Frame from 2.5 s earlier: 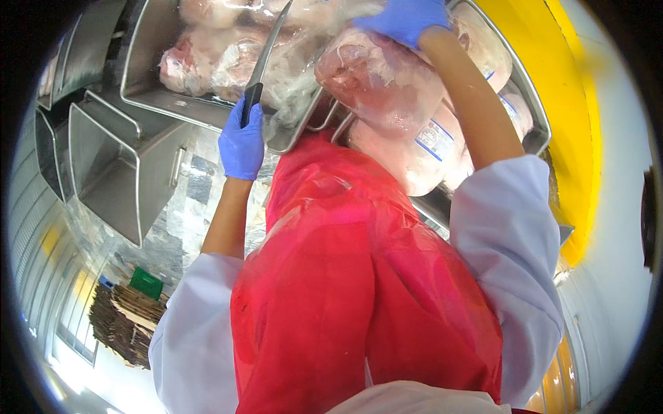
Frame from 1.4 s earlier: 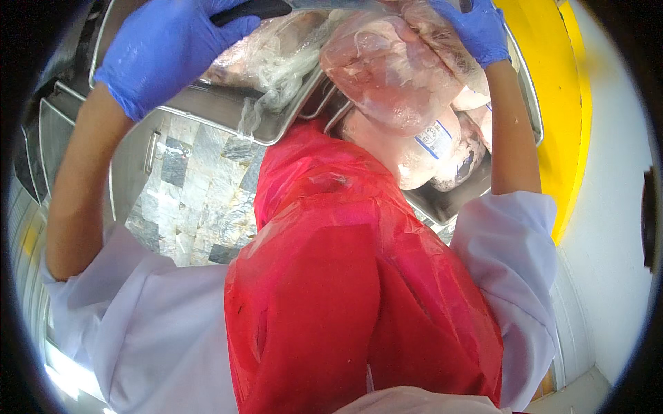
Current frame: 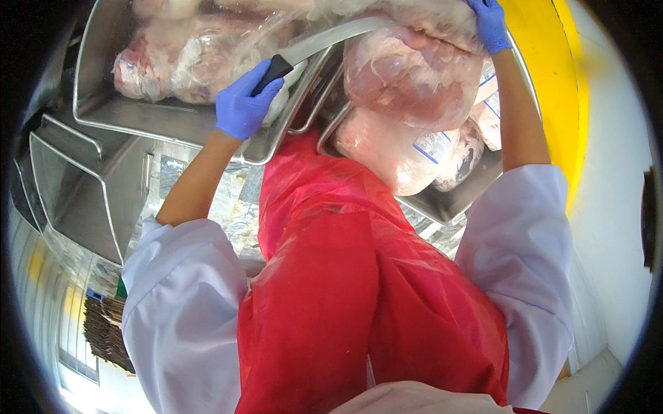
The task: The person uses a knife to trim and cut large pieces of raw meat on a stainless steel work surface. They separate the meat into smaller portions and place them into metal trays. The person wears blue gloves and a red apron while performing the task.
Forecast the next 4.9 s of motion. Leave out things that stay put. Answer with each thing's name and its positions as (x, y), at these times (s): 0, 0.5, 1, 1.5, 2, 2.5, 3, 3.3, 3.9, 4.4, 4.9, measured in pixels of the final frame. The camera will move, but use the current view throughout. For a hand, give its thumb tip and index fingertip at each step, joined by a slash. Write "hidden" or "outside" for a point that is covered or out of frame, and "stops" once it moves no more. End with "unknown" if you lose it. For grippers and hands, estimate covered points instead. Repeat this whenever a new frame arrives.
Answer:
large knife with black handle: (309, 48) (325, 45) (222, 45) (228, 61) (236, 49) (259, 64) (239, 42) (224, 47) (248, 51) (228, 62) (228, 61)
large raw meat cut in clear plastic wrap: (414, 62) (411, 59) (404, 56) (405, 55) (404, 39) (427, 59) (421, 50) (416, 49) (396, 51) stops
left hand: (280, 81)/(267, 61) (298, 81)/(286, 67) (196, 82)/(214, 81) (211, 101)/(222, 95) (217, 105)/(217, 93) (238, 117)/(230, 102) (207, 123)/(202, 105) (197, 131)/(196, 118) (211, 120)/(202, 99) (156, 128)/(156, 74) (131, 124)/(146, 55)
right hand: outside outside outside outside (419, 75)/(406, 62) (410, 133)/(405, 125) outside outside (325, 102)/(330, 99) (338, 126)/(344, 130) (321, 129)/(337, 129)

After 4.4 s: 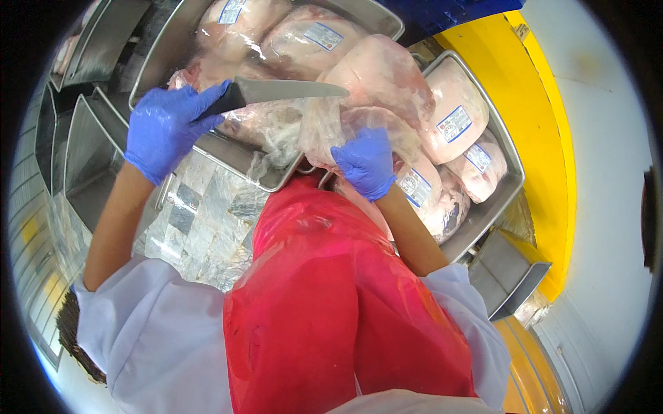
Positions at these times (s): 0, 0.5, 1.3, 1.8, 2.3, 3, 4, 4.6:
large knife with black handle: (267, 91) (269, 87) (326, 40) (352, 25) (370, 62) (338, 93) (375, 46) (386, 61)
large raw meat cut in clear plastic wrap: (373, 101) (373, 104) (378, 108) (387, 87) (390, 75) (367, 95) (368, 95) (360, 93)
left hand: (213, 119)/(226, 83) (206, 102)/(231, 67) (288, 16)/(328, 9) outside (334, 39)/(361, 30) (300, 87)/(324, 65) (367, 44)/(370, 20) (363, 42)/(374, 17)
right hand: (331, 156)/(336, 161) (319, 159)/(332, 164) (377, 155)/(410, 160) (399, 122)/(432, 134) (438, 97)/(448, 94) (435, 83)/(433, 85) (421, 132)/(420, 138) (427, 128)/(417, 133)

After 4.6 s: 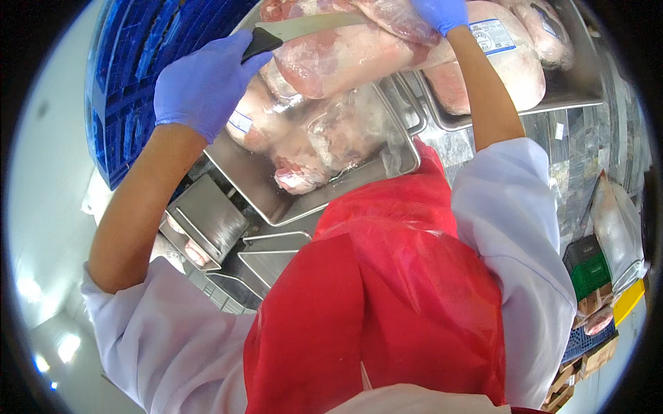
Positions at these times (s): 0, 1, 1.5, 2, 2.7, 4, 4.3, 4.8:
large knife with black handle: (295, 29) (252, 21) (278, 24) (288, 39) (296, 49) (287, 38) (285, 29) (302, 43)
large raw meat cut in clear plastic wrap: (357, 39) (346, 33) (352, 43) (352, 45) (356, 33) (366, 32) (360, 32) (363, 48)
left hand: (264, 56)/(241, 40) (198, 58)/(213, 45) (197, 62)/(216, 42) (261, 69)/(240, 60) (272, 84)/(249, 78) (265, 72)/(241, 69) (258, 58)/(229, 48) (281, 73)/(253, 70)
right hand: outside outside outside outside outside outside/(470, 0) outside outside

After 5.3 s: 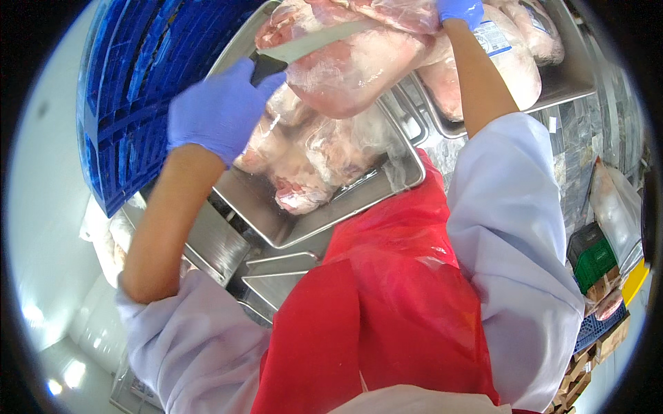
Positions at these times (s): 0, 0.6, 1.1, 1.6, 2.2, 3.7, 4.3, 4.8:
large knife with black handle: (300, 48) (291, 54) (242, 39) (264, 42) (282, 52) (236, 32) (254, 22) (270, 49)
large raw meat cut in clear plastic wrap: (357, 46) (350, 56) (343, 54) (347, 55) (356, 49) (352, 44) (351, 50) (359, 51)
left hand: (265, 80)/(247, 66) (274, 92)/(244, 97) (185, 89)/(207, 65) (247, 73)/(217, 73) (271, 89)/(246, 91) (183, 73)/(201, 52) (224, 52)/(209, 46) (259, 84)/(238, 86)

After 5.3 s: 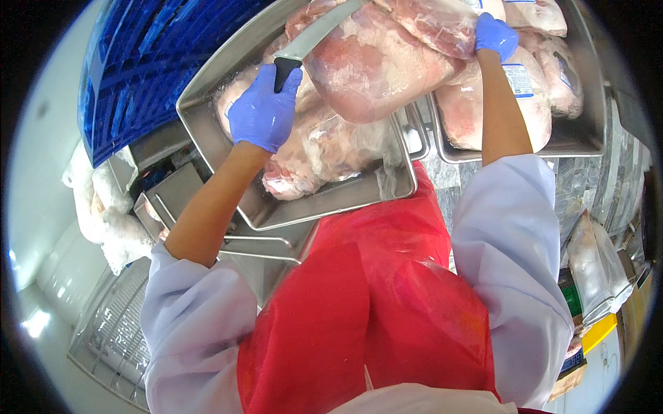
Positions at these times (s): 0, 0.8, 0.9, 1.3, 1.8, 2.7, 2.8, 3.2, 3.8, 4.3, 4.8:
large knife with black handle: (308, 39) (284, 15) (294, 12) outside (331, 42) (304, 2) (300, 10) (322, 25) (250, 19) (327, 2) outside
left hand: (300, 72)/(276, 74) (258, 45)/(227, 33) (252, 40)/(231, 24) (262, 27)/(243, 14) (314, 69)/(280, 71) (275, 22)/(246, 10) (270, 29)/(240, 23) (287, 59)/(281, 46) (231, 31)/outside (249, 17)/outside (242, 14)/outside

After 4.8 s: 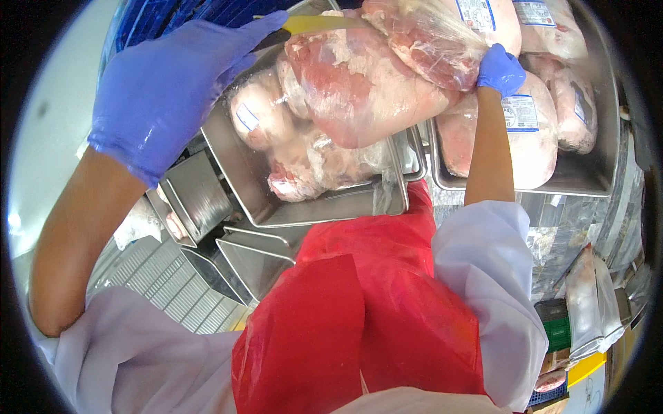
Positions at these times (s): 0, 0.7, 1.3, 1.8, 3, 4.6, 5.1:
large knife with black handle: (300, 25) (294, 64) (301, 66) (304, 60) (294, 68) (285, 54) (282, 125)
large raw meat cut in clear plastic wrap: (381, 67) (380, 70) (397, 60) (402, 43) (413, 56) (382, 59) (373, 64)
left hand: (213, 74)/(275, 32) (264, 120)/(271, 84) (282, 110)/(281, 80) (285, 104)/(283, 75) (265, 113)/(273, 81) (267, 83)/(275, 50) (250, 170)/(251, 135)
right hand: (490, 43)/(488, 52) (491, 42)/(489, 50) (503, 46)/(505, 54) (496, 36)/(501, 43) outside (486, 35)/(489, 31) (428, 88)/(468, 56)

